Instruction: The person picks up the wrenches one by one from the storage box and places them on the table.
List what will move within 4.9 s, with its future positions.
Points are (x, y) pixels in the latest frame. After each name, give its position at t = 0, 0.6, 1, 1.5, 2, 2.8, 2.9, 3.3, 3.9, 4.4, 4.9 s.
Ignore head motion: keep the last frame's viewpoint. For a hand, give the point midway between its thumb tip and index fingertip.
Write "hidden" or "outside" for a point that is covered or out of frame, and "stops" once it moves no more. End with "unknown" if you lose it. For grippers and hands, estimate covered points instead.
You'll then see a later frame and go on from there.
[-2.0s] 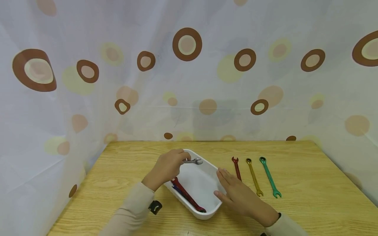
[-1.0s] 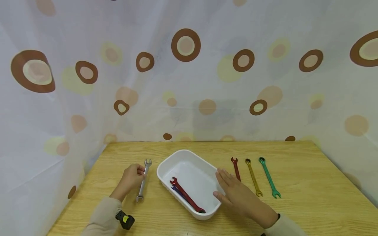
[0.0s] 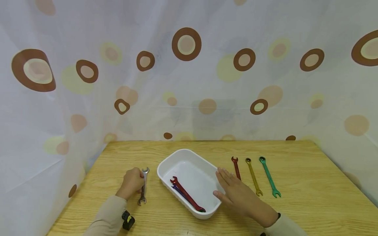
long red ratchet wrench: (187, 195) (187, 195) (187, 195) (187, 195) (187, 195) (189, 198) (189, 197) (194, 195) (195, 193) (196, 188) (195, 185)
left hand: (149, 177) (149, 176) (151, 171) (176, 163) (195, 184) (196, 193) (196, 193) (199, 191) (201, 188) (201, 186) (200, 183)

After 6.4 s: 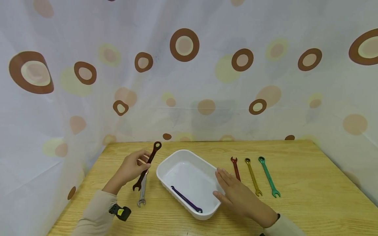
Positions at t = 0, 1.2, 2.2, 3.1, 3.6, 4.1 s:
long red ratchet wrench: (147, 166) (126, 187) stops
left hand: (158, 158) (137, 179) (135, 181) (143, 170) (168, 164) (189, 177)

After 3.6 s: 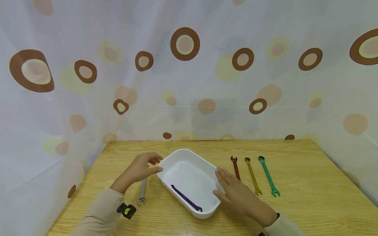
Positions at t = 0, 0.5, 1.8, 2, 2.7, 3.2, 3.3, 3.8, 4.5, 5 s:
purple ratchet wrench: (187, 199) (187, 199) (187, 199) (187, 199) (191, 194) (192, 185) stops
left hand: (168, 163) (189, 176) (193, 192) (192, 192) (195, 187) (197, 180) stops

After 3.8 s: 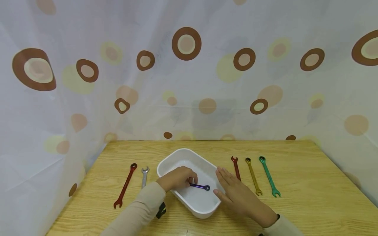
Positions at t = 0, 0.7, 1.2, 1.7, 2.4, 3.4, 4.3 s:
purple ratchet wrench: (193, 185) (192, 185) (192, 185) (190, 169) (140, 159) (117, 181) hidden
left hand: (197, 182) (197, 182) (196, 182) (195, 167) (149, 155) (127, 177) unknown

